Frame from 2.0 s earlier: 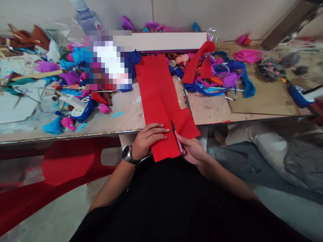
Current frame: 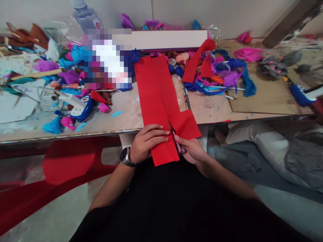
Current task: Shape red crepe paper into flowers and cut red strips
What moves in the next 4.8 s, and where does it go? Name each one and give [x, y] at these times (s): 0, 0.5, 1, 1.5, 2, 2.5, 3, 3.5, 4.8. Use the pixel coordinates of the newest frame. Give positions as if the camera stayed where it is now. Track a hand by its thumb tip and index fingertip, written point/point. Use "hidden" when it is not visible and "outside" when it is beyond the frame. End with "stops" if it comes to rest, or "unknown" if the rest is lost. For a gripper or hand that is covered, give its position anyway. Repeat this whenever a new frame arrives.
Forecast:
left hand: [164, 146]/[170, 139] [165, 148]/[170, 140] [164, 148]/[170, 141] [165, 149]/[170, 141] [165, 148]/[170, 141] [165, 148]/[171, 142] [165, 151]/[172, 144] stops

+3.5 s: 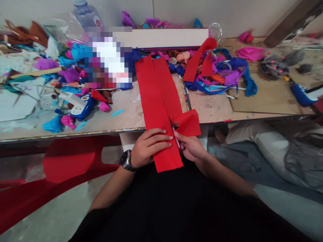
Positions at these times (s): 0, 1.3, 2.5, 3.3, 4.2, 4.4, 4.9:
large red crepe paper sheet: [161, 111] [161, 112] [161, 115] [161, 118] [160, 119] stops
left hand: [166, 152]/[173, 145] [166, 153]/[172, 146] [166, 158]/[173, 151] [165, 161]/[173, 156] [164, 163]/[172, 158] stops

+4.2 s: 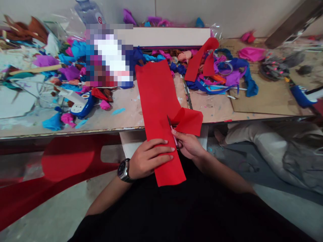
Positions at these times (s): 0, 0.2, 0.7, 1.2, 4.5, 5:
large red crepe paper sheet: [161, 118] [161, 118] [161, 119] [160, 123] [161, 137] [163, 140]
left hand: [165, 162]/[173, 157] [165, 162]/[173, 157] [164, 163]/[173, 158] [164, 166]/[173, 164] [156, 151]/[164, 132] [160, 153]/[167, 136]
right hand: [172, 129]/[178, 140] [172, 129]/[179, 141] [173, 128]/[176, 137] [170, 127]/[173, 135] unknown

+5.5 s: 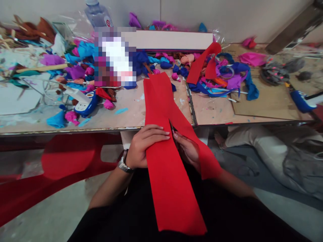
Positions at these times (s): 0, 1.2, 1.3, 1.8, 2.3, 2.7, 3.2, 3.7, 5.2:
large red crepe paper sheet: [166, 143] [161, 131] [160, 130] [162, 131] [162, 132] [161, 127] [163, 127] [162, 121] [163, 119]
small pink-handled scissors: [173, 132] [174, 138] [174, 141] [173, 133] [173, 131] [174, 127] [176, 123] [175, 121] [171, 129]
left hand: [163, 155]/[170, 139] [153, 133]/[161, 127] [152, 132]/[159, 126] [156, 135]/[162, 128] [158, 138]/[163, 130] [158, 130]/[167, 125] [157, 126]/[168, 126] [147, 111]/[158, 106] [170, 101]/[179, 98]
right hand: [173, 133]/[169, 135] [173, 134]/[174, 140] [172, 136]/[175, 143] [171, 130]/[169, 131] [172, 129]/[172, 134] [172, 126]/[169, 127] [173, 126]/[171, 124] [172, 124]/[168, 120] [169, 127]/[167, 126]

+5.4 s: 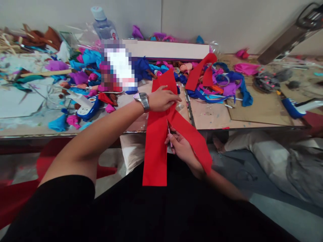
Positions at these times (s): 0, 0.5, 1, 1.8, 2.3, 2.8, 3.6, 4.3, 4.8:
large red crepe paper sheet: [163, 122] [162, 121] [164, 121] [165, 120] [165, 119] [165, 119] [166, 117] stops
small pink-handled scissors: [170, 134] [170, 132] [171, 129] [171, 129] [170, 129] [170, 129] [171, 126] [169, 124] [170, 122]
left hand: [173, 103]/[181, 102] [179, 90]/[179, 91] [184, 88]/[186, 89] [185, 90]/[187, 91] [190, 93]/[189, 92] [187, 89]/[190, 90] [189, 95]/[188, 92] [190, 91]/[190, 89] [186, 86]/[190, 87]
right hand: [168, 133]/[166, 132] [168, 132]/[167, 133] [171, 129]/[168, 130] [169, 127]/[169, 132] [169, 128]/[170, 132] [168, 128]/[169, 130] [170, 123]/[170, 126] [167, 121]/[169, 124] [168, 119]/[170, 125]

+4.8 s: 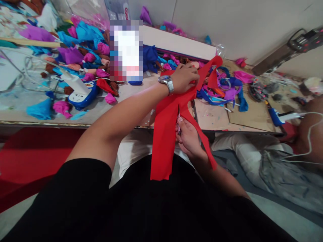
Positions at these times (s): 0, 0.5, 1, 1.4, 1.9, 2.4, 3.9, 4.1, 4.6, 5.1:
small pink-handled scissors: [179, 120] [179, 120] [177, 118] [179, 116] [179, 116] [178, 115] [179, 114] stops
left hand: [195, 85]/[197, 86] [200, 88]/[200, 86] [197, 84]/[197, 86] [196, 84]/[196, 85] [201, 88]/[195, 88] [198, 85]/[197, 85] [200, 84]/[200, 80] [197, 70]/[202, 66] [161, 156]/[152, 150] [154, 136]/[160, 137]
right hand: [178, 117]/[177, 123] [179, 116]/[177, 121] [176, 118]/[176, 122] [178, 116]/[178, 123] [177, 116]/[178, 123] [178, 116]/[178, 122] [177, 110]/[178, 117] [177, 110]/[179, 118] [178, 109]/[179, 116] [180, 113]/[178, 115]

